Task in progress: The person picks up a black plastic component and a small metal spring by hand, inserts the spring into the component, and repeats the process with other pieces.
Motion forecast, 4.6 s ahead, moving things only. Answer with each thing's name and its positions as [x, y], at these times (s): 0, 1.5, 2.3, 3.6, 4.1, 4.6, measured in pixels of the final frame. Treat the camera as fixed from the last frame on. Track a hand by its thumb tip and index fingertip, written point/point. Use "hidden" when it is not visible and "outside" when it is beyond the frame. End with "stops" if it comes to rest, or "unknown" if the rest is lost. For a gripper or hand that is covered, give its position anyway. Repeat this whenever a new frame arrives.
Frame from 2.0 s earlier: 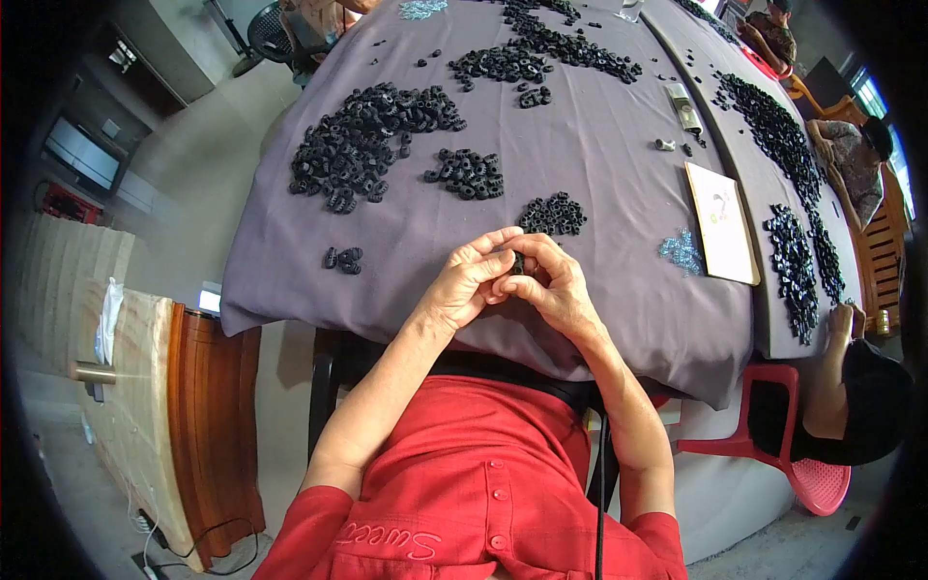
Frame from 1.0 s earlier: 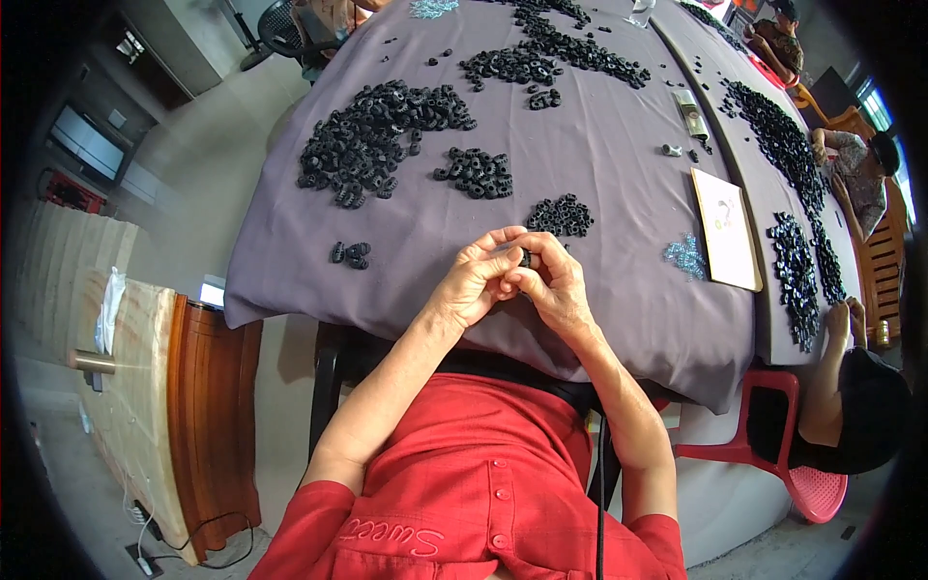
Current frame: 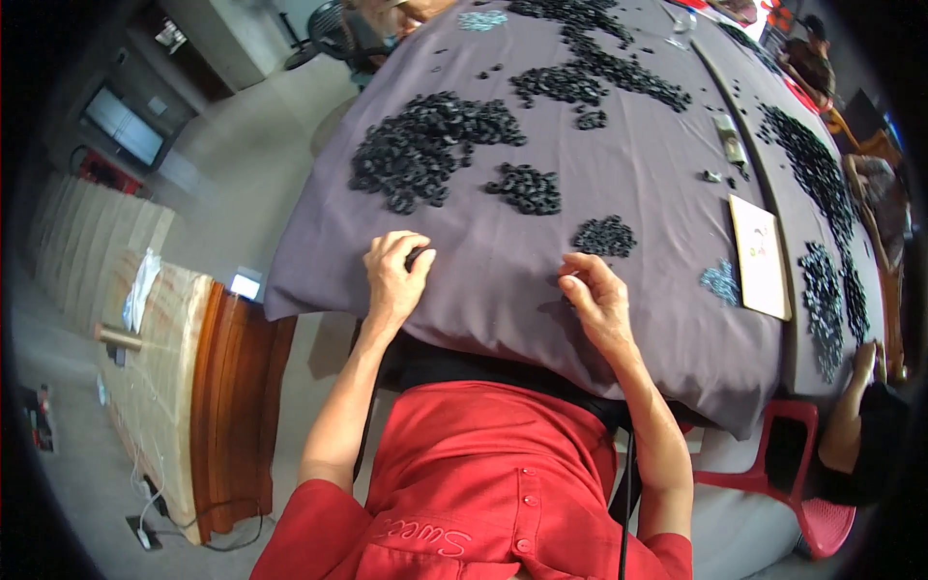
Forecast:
black plastic component: hidden hidden hidden hidden [488, 187] [573, 236]
left hand: [428, 253]/[424, 244] [420, 257]/[419, 239] [420, 257]/[419, 240] [442, 243]/[434, 227] [482, 193]/[488, 178] [571, 242]/[576, 228]
right hand: [564, 279]/[564, 261] [680, 282]/[680, 273] [676, 288]/[679, 283] [662, 254]/[661, 243] [657, 252]/[658, 246] [649, 257]/[651, 248]

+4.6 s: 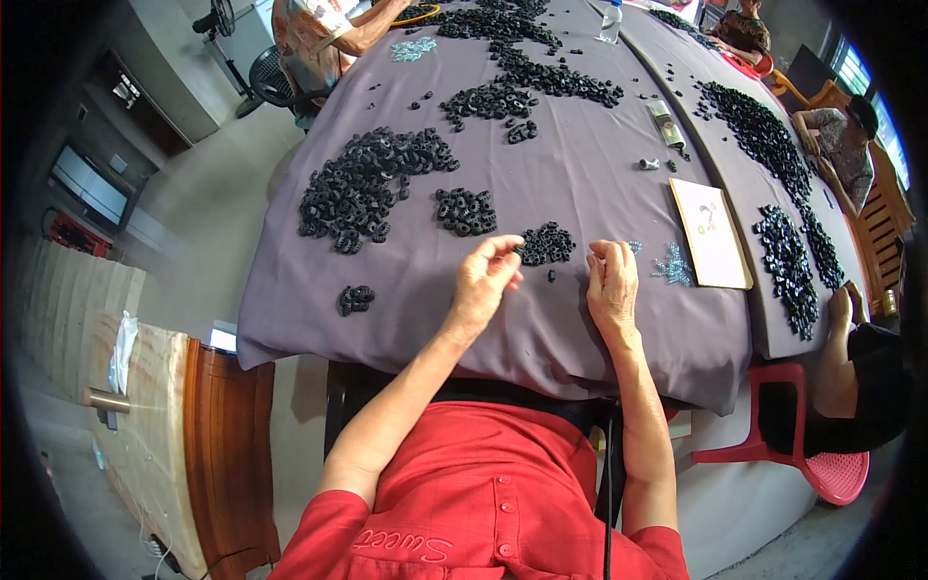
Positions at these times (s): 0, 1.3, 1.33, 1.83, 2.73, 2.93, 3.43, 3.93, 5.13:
black plastic component: [518, 249] [539, 272] [539, 273] [536, 271] [530, 269] [531, 270] [532, 272] [534, 276] [532, 282]
small black plastic plunger: [551, 275] hidden hidden hidden hidden hidden [539, 273] [540, 276] [535, 288]
left hand: [515, 256]/[520, 242] [534, 272]/[542, 265] [533, 272]/[543, 265] [526, 265]/[537, 261] [519, 257]/[527, 259] [521, 258]/[530, 261] [521, 257]/[532, 262] [529, 262]/[537, 267] [527, 263]/[527, 250]
right hand: [597, 258]/[597, 248] [562, 272]/[559, 265] [562, 272]/[559, 265] [550, 286]/[537, 257] [561, 279]/[555, 268] [550, 279]/[548, 272] [544, 278]/[543, 267] [541, 279]/[544, 270] [522, 297]/[532, 270]

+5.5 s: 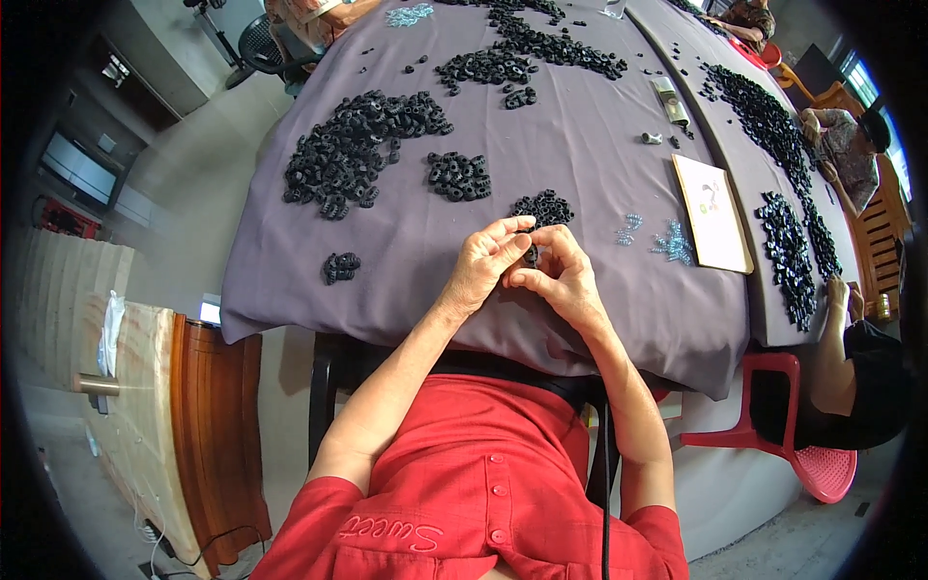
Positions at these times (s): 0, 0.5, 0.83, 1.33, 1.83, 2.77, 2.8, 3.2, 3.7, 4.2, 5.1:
black plastic component: [531, 254] [535, 256] [531, 257] [521, 247] [521, 248] [533, 249] [532, 249] [521, 246] [330, 259] hidden hidden
left hand: [527, 241]/[529, 224] [530, 242]/[533, 226] [527, 245]/[527, 224] [514, 233]/[520, 226] [515, 233]/[522, 230] [528, 234]/[535, 229] [528, 234]/[534, 228] [523, 243]/[526, 231] [343, 251]/[338, 243] [376, 261]/[362, 243] [345, 252]/[335, 246]
right hand: [514, 274]/[527, 244] [513, 273]/[526, 242] [510, 273]/[524, 245] [597, 240]/[601, 232] [627, 253]/[629, 248] [605, 236]/[606, 236] [600, 233]/[600, 234] [587, 237]/[591, 237] stops

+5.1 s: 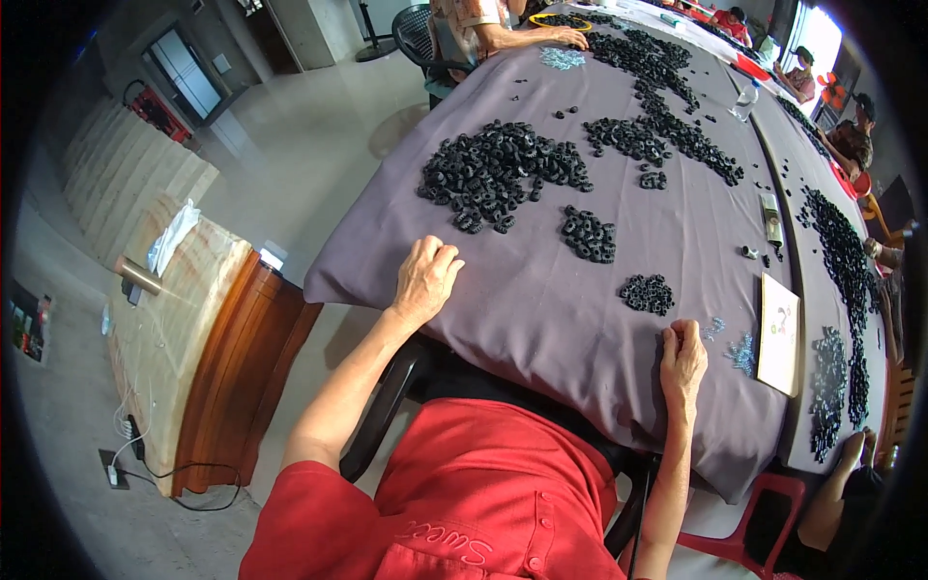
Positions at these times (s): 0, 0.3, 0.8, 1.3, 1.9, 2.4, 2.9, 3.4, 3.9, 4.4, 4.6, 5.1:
handful of black plastic components: hidden hidden hidden [427, 282] [427, 284] [427, 282] [353, 314] hidden hidden hidden hidden hidden
left hand: [461, 264]/[453, 255] [454, 262]/[440, 263] [458, 266]/[443, 266] [447, 276]/[433, 275] [445, 275]/[434, 274] [450, 271]/[436, 274] [346, 272]/[352, 286] [371, 318]/[372, 323] [407, 324]/[401, 315] [392, 343]/[393, 342] [446, 342]/[442, 342] [594, 304]/[597, 299]
right hand: [672, 330]/[678, 329] [669, 330]/[675, 330] [669, 334]/[674, 333] [652, 342]/[661, 340] [656, 351]/[662, 340] [666, 344]/[674, 343] [677, 339]/[680, 336] [672, 340]/[677, 337] [661, 345]/[668, 340] [660, 353]/[664, 334] [669, 352]/[668, 335] [733, 297]/[727, 291]

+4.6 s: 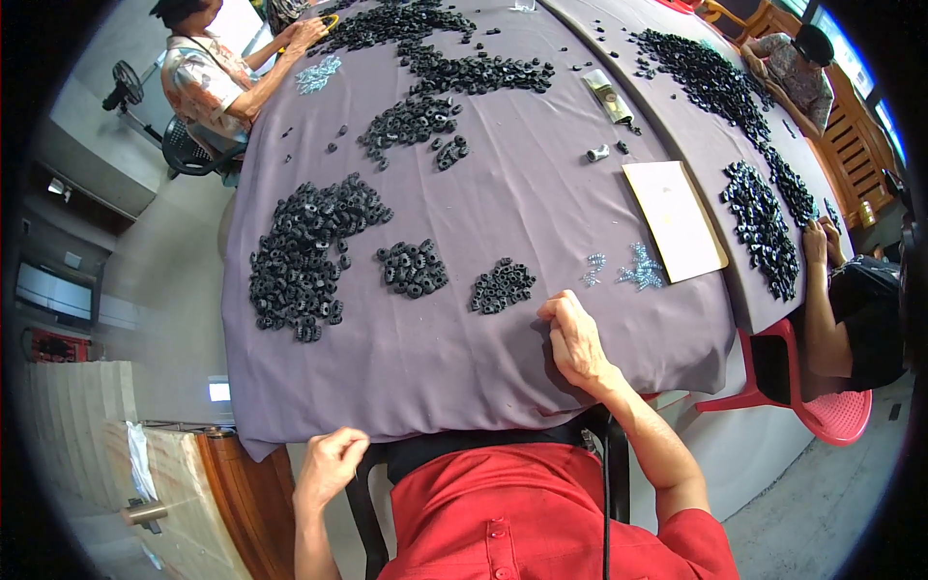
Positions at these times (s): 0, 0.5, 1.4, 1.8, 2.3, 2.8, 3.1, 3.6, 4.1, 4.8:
black plastic component: hidden hidden hidden hidden hidden hidden hidden [418, 286] [421, 297] [466, 317]
small silver cylindrical piece: [597, 154] [597, 154] [617, 143] [625, 138] stops
left hand: [364, 441]/[362, 441] [459, 328]/[458, 323] [458, 330]/[456, 324] [458, 329]/[456, 324] [463, 323]/[460, 318] [463, 320]/[459, 317] [461, 322]/[458, 318] [420, 289]/[415, 284] [430, 300]/[419, 291] [473, 325]/[463, 318]
right hand: [560, 324]/[548, 312] [601, 223]/[592, 219] [620, 137]/[620, 138] [628, 148]/[635, 136] [578, 287]/[571, 257] [566, 302]/[565, 293] [558, 309]/[555, 301] [556, 309]/[556, 303] [555, 310]/[555, 301] [514, 333]/[511, 326]

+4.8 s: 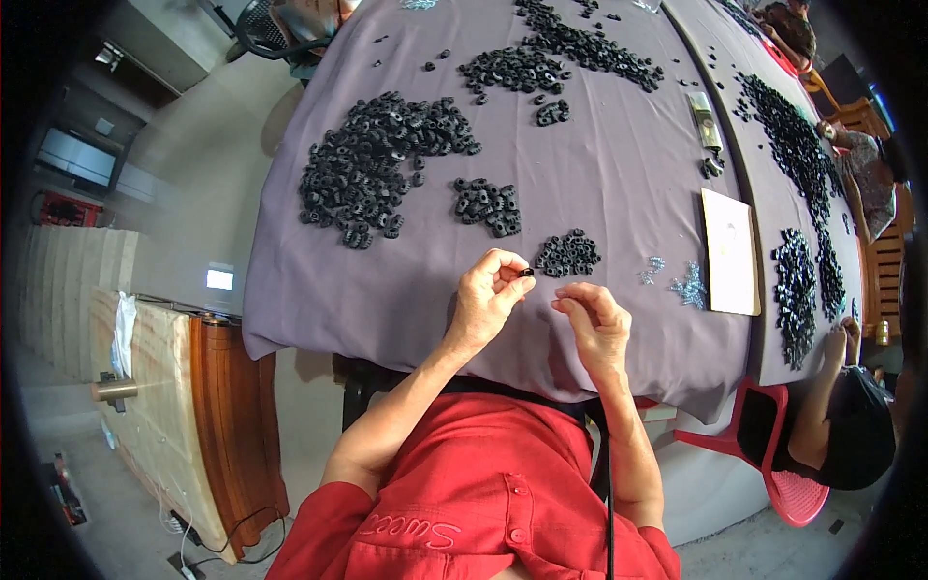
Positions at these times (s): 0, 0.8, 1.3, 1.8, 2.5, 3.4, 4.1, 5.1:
black plastic component: [526, 271] [539, 304] [537, 302] [529, 301] [529, 292] [530, 294] [537, 287] [506, 267]
left hand: [530, 281]/[523, 271] [540, 309]/[542, 295] [538, 307]/[541, 296] [529, 308]/[536, 295] [529, 299]/[534, 287] [530, 302]/[536, 292] [539, 293]/[546, 280] [509, 274]/[510, 266]
right hand: [568, 301]/[567, 293] [552, 303]/[558, 300] [547, 307]/[551, 302] [538, 314]/[541, 301] [641, 283]/[646, 277] [644, 280]/[646, 276] [562, 299]/[560, 291] [635, 293]/[636, 283]

